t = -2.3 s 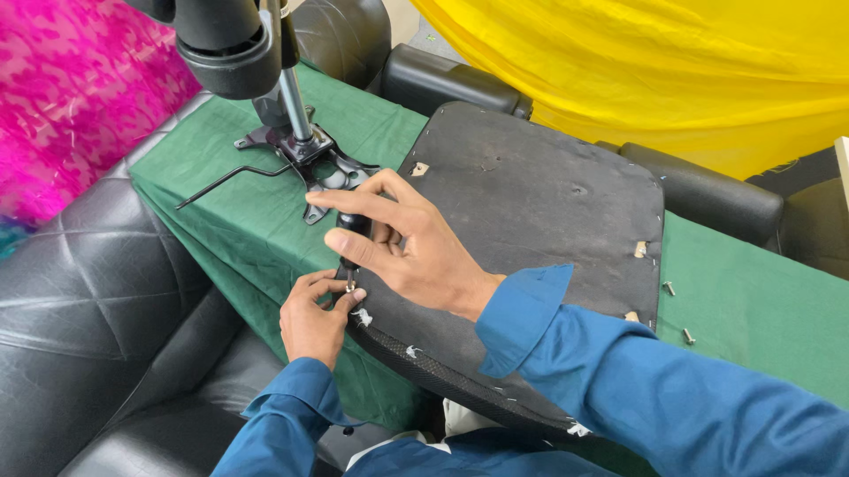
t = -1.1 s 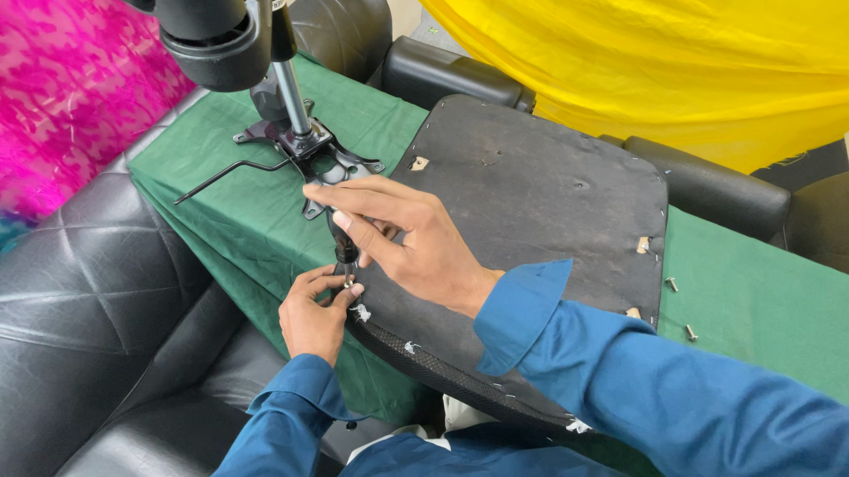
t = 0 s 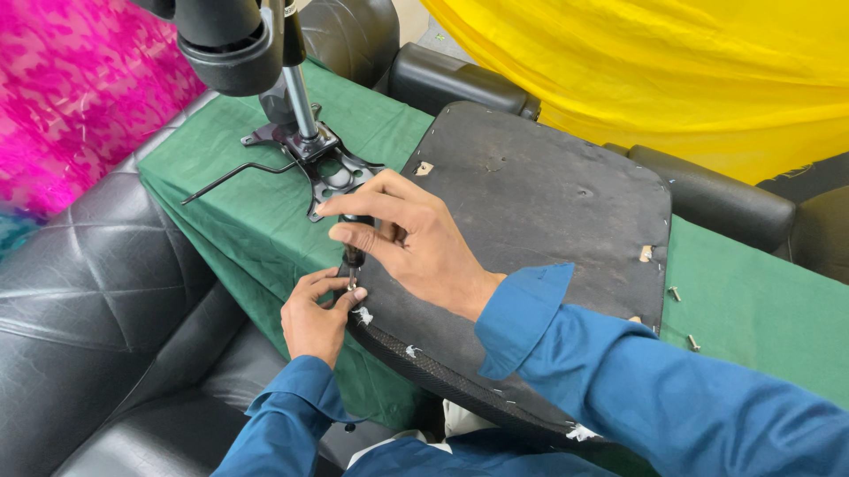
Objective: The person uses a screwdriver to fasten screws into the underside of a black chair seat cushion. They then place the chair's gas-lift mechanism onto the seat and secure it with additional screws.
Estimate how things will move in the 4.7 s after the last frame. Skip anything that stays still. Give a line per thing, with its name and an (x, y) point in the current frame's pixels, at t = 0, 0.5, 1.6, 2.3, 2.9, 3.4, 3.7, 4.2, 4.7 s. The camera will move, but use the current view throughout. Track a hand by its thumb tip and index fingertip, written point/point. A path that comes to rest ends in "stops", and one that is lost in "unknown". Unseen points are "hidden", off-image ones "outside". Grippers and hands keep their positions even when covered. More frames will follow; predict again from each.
right hand: (333, 236)/(316, 208) (331, 241)/(318, 213) (345, 230)/(321, 194) (352, 239)/(322, 194) (336, 238)/(311, 209) (339, 225)/(312, 195) (345, 229)/(319, 191) (361, 223)/(331, 183) (344, 235)/(322, 197)

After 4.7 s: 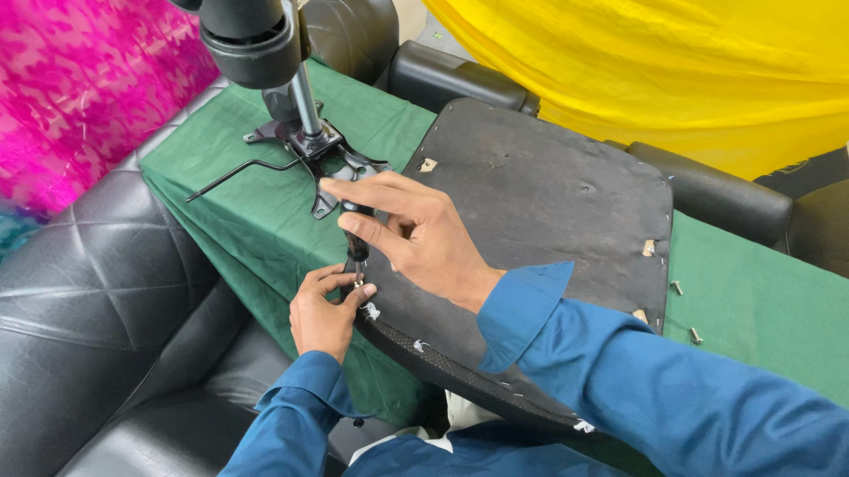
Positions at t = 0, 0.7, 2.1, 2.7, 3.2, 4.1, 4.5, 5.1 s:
right hand: (352, 227)/(331, 189) (344, 228)/(326, 188) (338, 228)/(319, 199) (351, 229)/(323, 198) (363, 222)/(333, 191) (370, 223)/(353, 181) (372, 222)/(355, 179) (355, 229)/(341, 191)

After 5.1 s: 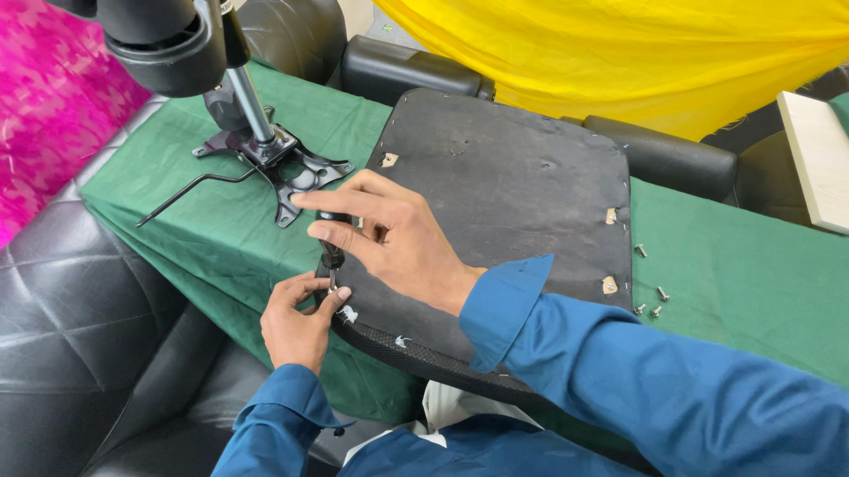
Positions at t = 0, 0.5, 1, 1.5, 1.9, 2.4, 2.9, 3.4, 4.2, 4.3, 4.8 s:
right hand: (316, 233)/(296, 197) (315, 246)/(296, 210) (331, 228)/(298, 189) (330, 228)/(297, 185) (303, 244)/(284, 210) (311, 245)/(287, 205) (328, 219)/(302, 181) (331, 233)/(297, 188) (321, 228)/(290, 177) (330, 241)/(300, 198) (320, 239)/(302, 206)

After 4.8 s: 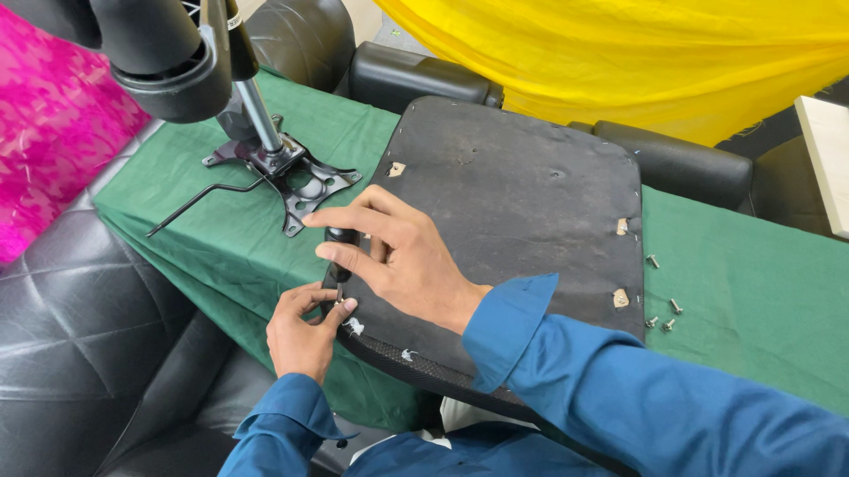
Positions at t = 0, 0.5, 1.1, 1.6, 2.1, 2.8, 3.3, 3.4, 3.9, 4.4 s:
right hand: (328, 253)/(310, 220) (325, 249)/(306, 215) (328, 245)/(310, 206) (335, 243)/(305, 210) (333, 238)/(308, 217) (329, 255)/(308, 222) (332, 240)/(303, 211) (344, 247)/(313, 203) (336, 248)/(306, 216) (321, 261)/(301, 231)

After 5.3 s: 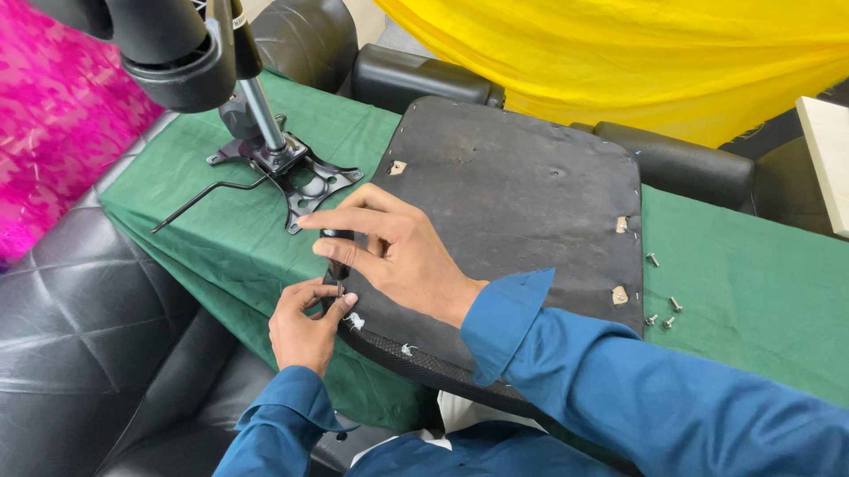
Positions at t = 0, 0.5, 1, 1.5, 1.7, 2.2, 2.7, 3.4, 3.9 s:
black-handled screwdriver: (337, 258) (336, 253) (340, 251) (336, 251) (326, 256) (321, 254) (346, 251) (343, 259) (470, 279)
left hand: (351, 297)/(338, 290) (352, 297)/(338, 289) (352, 297)/(338, 290) (351, 298)/(337, 292) (351, 299)/(337, 291) (351, 299)/(337, 293) (351, 299)/(338, 292) (351, 303)/(338, 294) (403, 269)/(391, 251)
right hand: (322, 250)/(302, 222) (326, 243)/(309, 209) (334, 232)/(315, 204) (327, 231)/(303, 200) (332, 245)/(300, 207) (323, 242)/(287, 203) (335, 247)/(332, 207) (340, 254)/(333, 217) (474, 292)/(472, 275)

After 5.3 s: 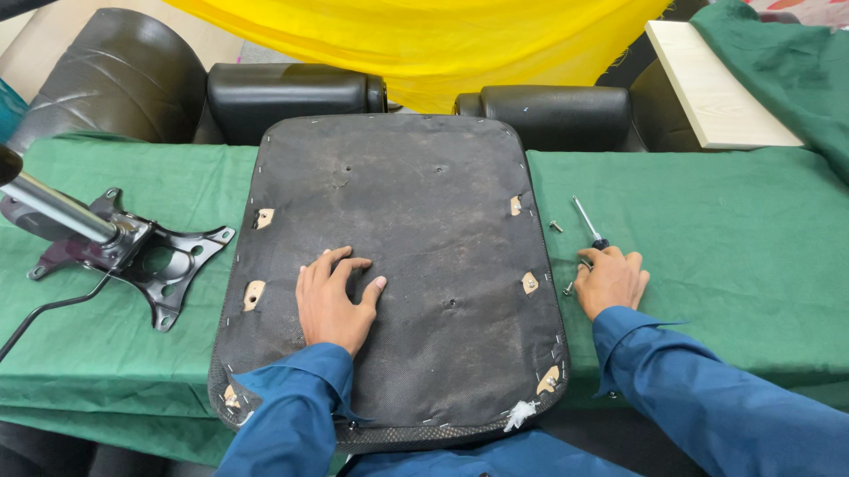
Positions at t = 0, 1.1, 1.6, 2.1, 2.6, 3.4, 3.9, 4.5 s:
black-handled screwdriver: (601, 245) (594, 276) (594, 276) (594, 276) (594, 276) (594, 276) (601, 251) (308, 299)
small silver screw: (559, 309) (559, 309) (559, 309) (383, 307) (263, 311) (228, 331) (224, 330) (222, 326)
left hand: (379, 282)/(365, 266) (332, 283)/(330, 265) (289, 320)/(270, 302) (398, 288)/(399, 275) (286, 279)/(290, 265) (252, 300)/(245, 293) (253, 302)/(247, 295) (261, 302)/(252, 290)
right hand: (583, 270)/(582, 256) (398, 270)/(395, 250) (405, 321)/(403, 289) (403, 285)/(399, 277) (382, 282)/(375, 266) (528, 234)/(536, 210) (601, 267)/(614, 243) (362, 229)/(367, 178)

